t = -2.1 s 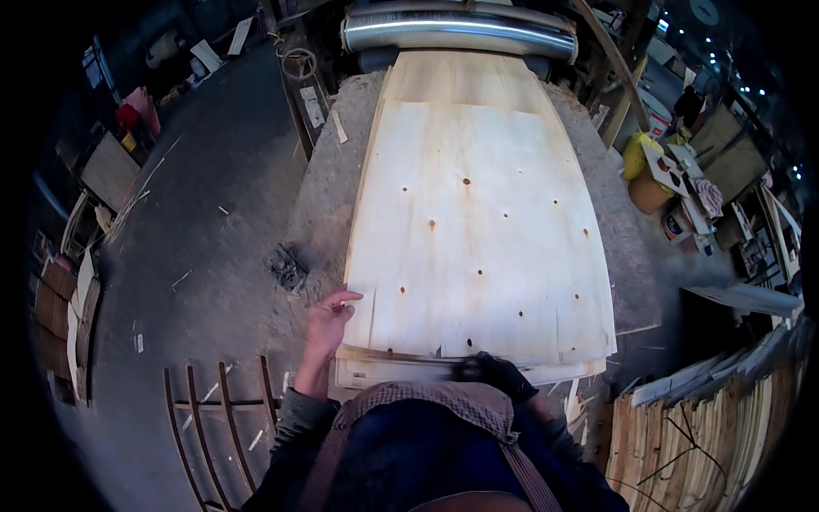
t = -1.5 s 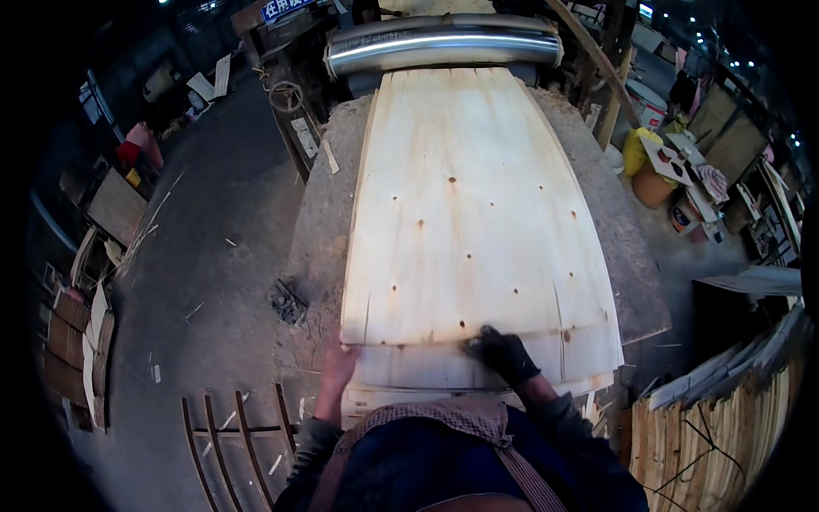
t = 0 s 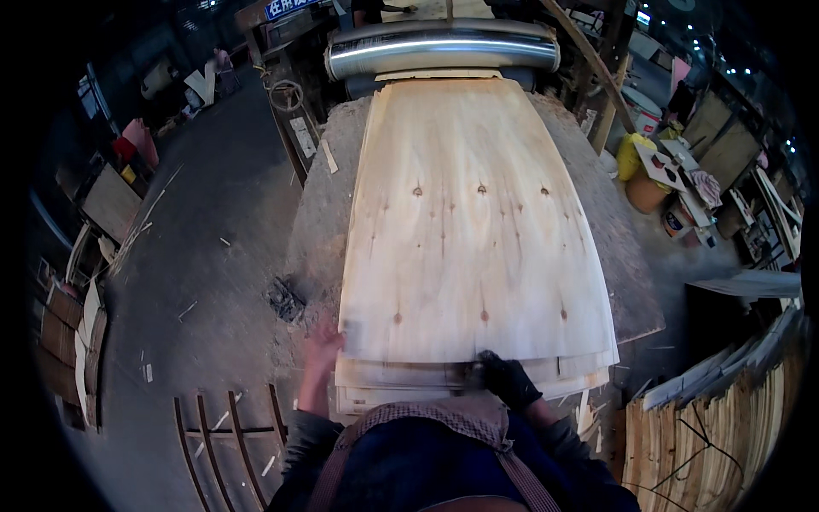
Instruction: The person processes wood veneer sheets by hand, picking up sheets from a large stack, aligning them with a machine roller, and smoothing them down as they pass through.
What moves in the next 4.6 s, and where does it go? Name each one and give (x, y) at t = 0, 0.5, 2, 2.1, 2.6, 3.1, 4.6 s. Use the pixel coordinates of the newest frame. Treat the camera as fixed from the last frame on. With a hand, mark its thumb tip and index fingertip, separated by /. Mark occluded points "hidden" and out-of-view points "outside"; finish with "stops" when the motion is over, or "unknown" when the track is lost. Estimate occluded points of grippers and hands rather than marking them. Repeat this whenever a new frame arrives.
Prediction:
tan veneer sheet with rows of knots: (466, 207) (465, 148) hidden hidden hidden hidden hidden
veneer sheet with a row of reddish knots: hidden (465, 318) (467, 197) (469, 182) (463, 124) (463, 124) hidden
pale veneer sheet with scattered knots: hidden hidden (454, 355) (454, 355) (454, 355) (461, 237) (447, 100)
left hand: (345, 338)/(334, 316) (367, 352)/(340, 331) (352, 327)/(340, 309) (365, 340)/(344, 320) (365, 346)/(345, 326) (349, 327)/(349, 302) (351, 330)/(346, 304)
right hand: (482, 367)/(477, 361) (481, 256)/(474, 249) (490, 330)/(481, 330) (490, 296)/(482, 294) (469, 307)/(456, 298) (493, 375)/(481, 381) (487, 375)/(474, 381)

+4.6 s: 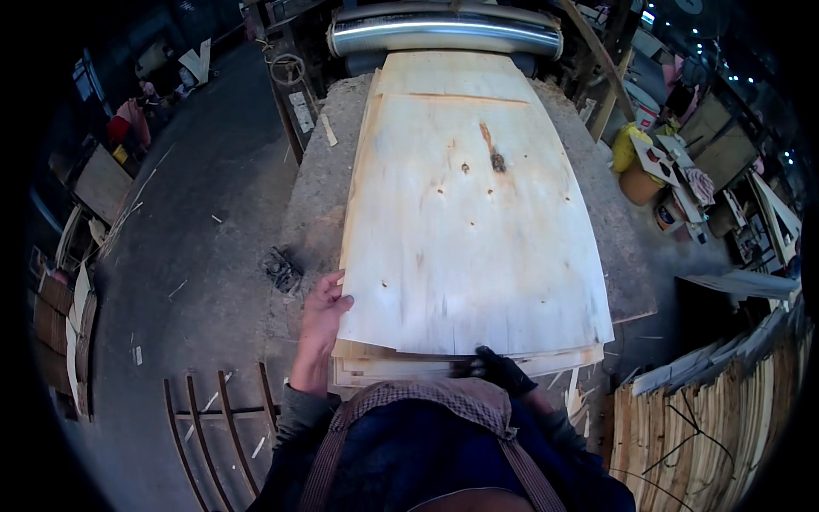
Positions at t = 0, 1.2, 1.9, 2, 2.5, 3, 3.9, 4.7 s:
pale veneer sheet with a dark scar: (468, 218) (447, 55) (447, 55) (447, 55) hidden hidden hidden hidden
brown-striped veneer sheet: hidden (469, 247) (467, 197) (465, 186) (469, 131) (461, 83) hidden hidden
striped veneer sheet with many small knots: hidden hidden hidden (437, 349) (437, 349) (471, 231) (469, 166) (457, 89)
veneer sheet with a long knotted streak: hidden hidden hidden hidden hidden hidden (451, 331) (468, 228)
left hand: (349, 301)/(344, 274) (362, 320)/(346, 301) (350, 299)/(340, 273) (352, 308)/(337, 285) (362, 323)/(331, 301) (361, 318)/(347, 299) (357, 313)/(336, 292) (335, 311)/(332, 288)
right hand: (484, 349)/(471, 355) (460, 305)/(448, 295) (493, 337)/(482, 342) (492, 321)/(481, 322) (480, 233)/(470, 226) (466, 340)/(450, 336) (487, 290)/(477, 288) (466, 343)/(448, 341)

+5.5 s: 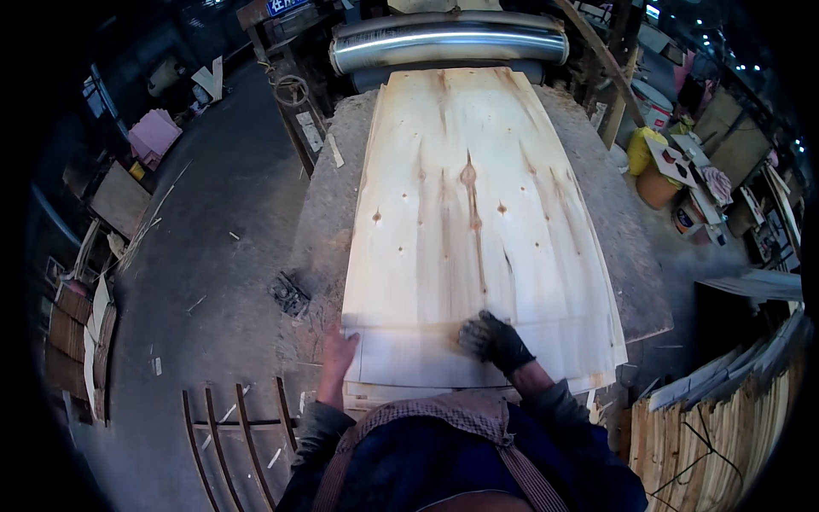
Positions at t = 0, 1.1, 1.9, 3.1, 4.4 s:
veneer sheet with a long knotted streak: (471, 189) (440, 87) hidden hidden hidden
veneer sheet with a long knotted streak: (448, 358) (472, 236) (470, 154) stops
pale veneer sheet with smudged knots: hidden hidden (465, 310) (471, 300) (465, 216)
left hand: (354, 336)/(342, 315) (339, 318)/(336, 291) (360, 344)/(342, 321) (374, 263)/(377, 264) (352, 270)/(341, 250)
right hand: (485, 314)/(472, 316) (481, 380)/(470, 377) (475, 256)/(463, 254) (535, 259)/(530, 256) (505, 206)/(495, 205)

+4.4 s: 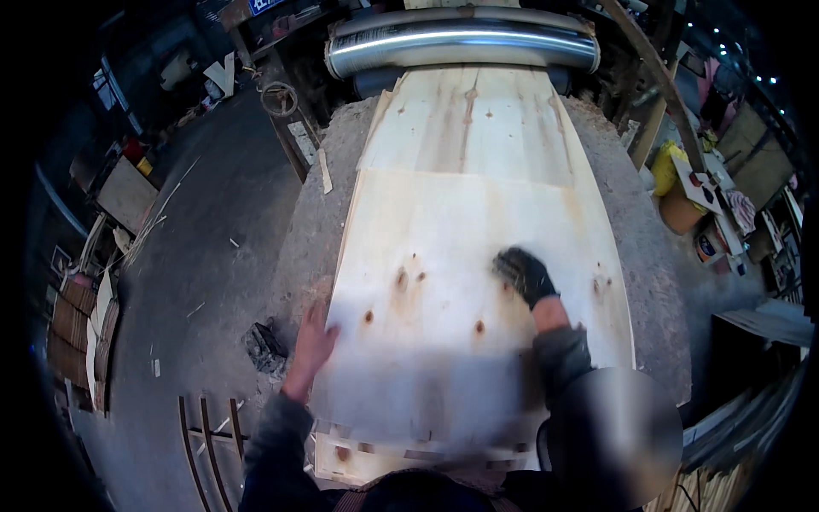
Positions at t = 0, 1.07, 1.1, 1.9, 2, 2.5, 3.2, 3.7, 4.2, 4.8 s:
pale veneer sheet with smudged knots: (467, 282) (458, 289) (459, 277) (450, 132) (450, 132) (450, 132) hidden hidden hidden hidden
pale veneer sheet with two pointed knots: hidden (438, 422) (438, 422) (464, 344) (453, 364) (434, 348) (461, 195) (181, 349) (181, 349) hidden
pale veneer sheet with a central pointed knot: hidden hidden hidden hidden hidden (416, 437) (416, 437) (460, 321) (448, 303) (470, 186)
left hand: (335, 326)/(323, 302) (334, 376)/(330, 361) (337, 378)/(330, 361) (338, 383)/(333, 363) (332, 383)/(328, 362) (317, 381)/(311, 355) (360, 397)/(336, 371) (342, 393)/(337, 369) (325, 385)/(316, 356) (356, 402)/(328, 376)
right hand: (521, 253)/(508, 251) (502, 402)/(492, 408) (502, 390)/(491, 396) (460, 418)/(445, 410) (458, 434)/(441, 431) (481, 420)/(472, 421) (477, 327)/(467, 320) (464, 437)/(444, 441) (482, 419)/(470, 429) (467, 328)/(458, 324)

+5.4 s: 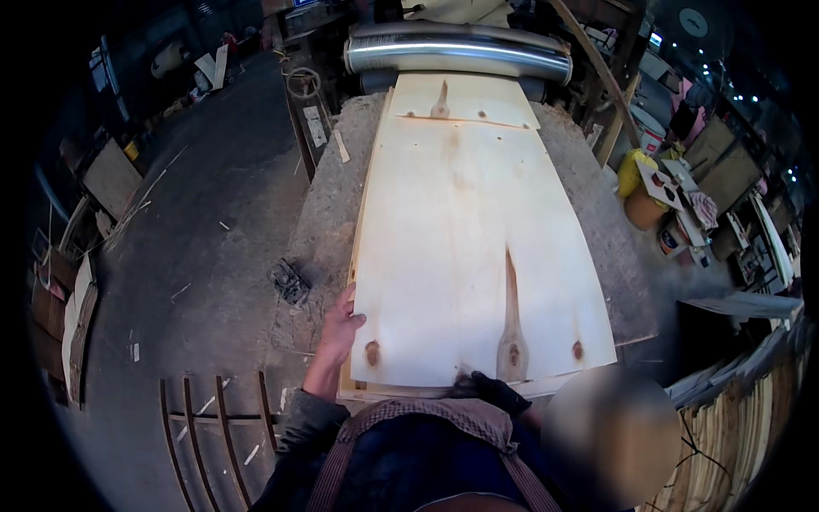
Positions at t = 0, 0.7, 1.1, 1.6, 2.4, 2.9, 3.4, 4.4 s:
pale veneer sheet with an off-center pointed knot: (468, 243) (471, 183) (471, 146) (459, 106) hidden hidden hidden hidden
pale veneer sheet with pointed edge knots: hidden (460, 352) (460, 352) (473, 254) (471, 179) (462, 135) (462, 135) hidden
veneer sheet with orange streaks: hidden hidden hidden hidden (461, 348) (461, 348) (468, 248) (471, 230)
left hand: (364, 321)/(360, 287) (369, 330)/(348, 309) (374, 342)/(355, 318) (367, 330)/(362, 301) (373, 344)/(351, 321) (372, 346)/(357, 323) (352, 328)/(348, 305) (351, 328)/(351, 311)
right hand: (473, 378)/(459, 382) (471, 301)/(459, 305) (459, 259)/(449, 255) (468, 374)/(453, 374) (485, 279)/(476, 281) (460, 308)/(450, 304) (474, 391)/(459, 388) (492, 386)/(482, 384)

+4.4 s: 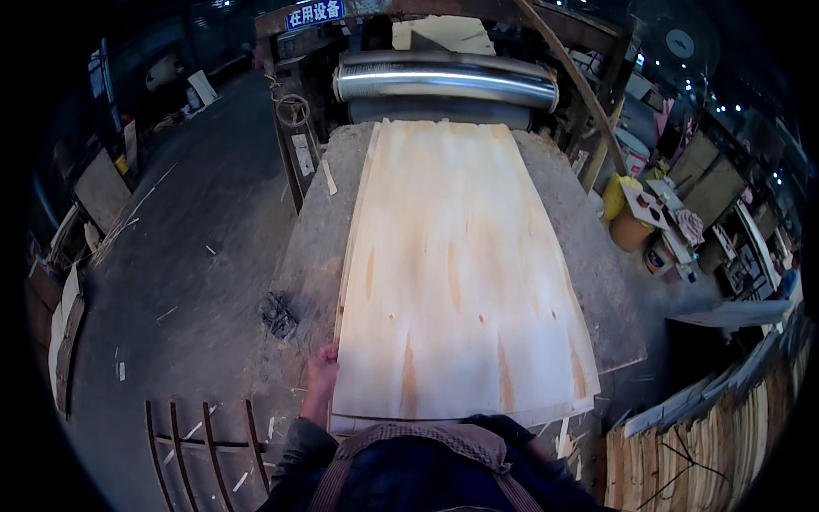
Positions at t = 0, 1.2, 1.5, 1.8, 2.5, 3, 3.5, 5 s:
left hand: (340, 362)/(340, 346) (361, 351)/(346, 333) (360, 350)/(345, 332) unknown
right hand: (483, 417)/(473, 416) (491, 356)/(500, 339) (490, 355)/(500, 338) (490, 354)/(499, 337) (485, 354)/(495, 336) (560, 456)/(573, 447) unknown

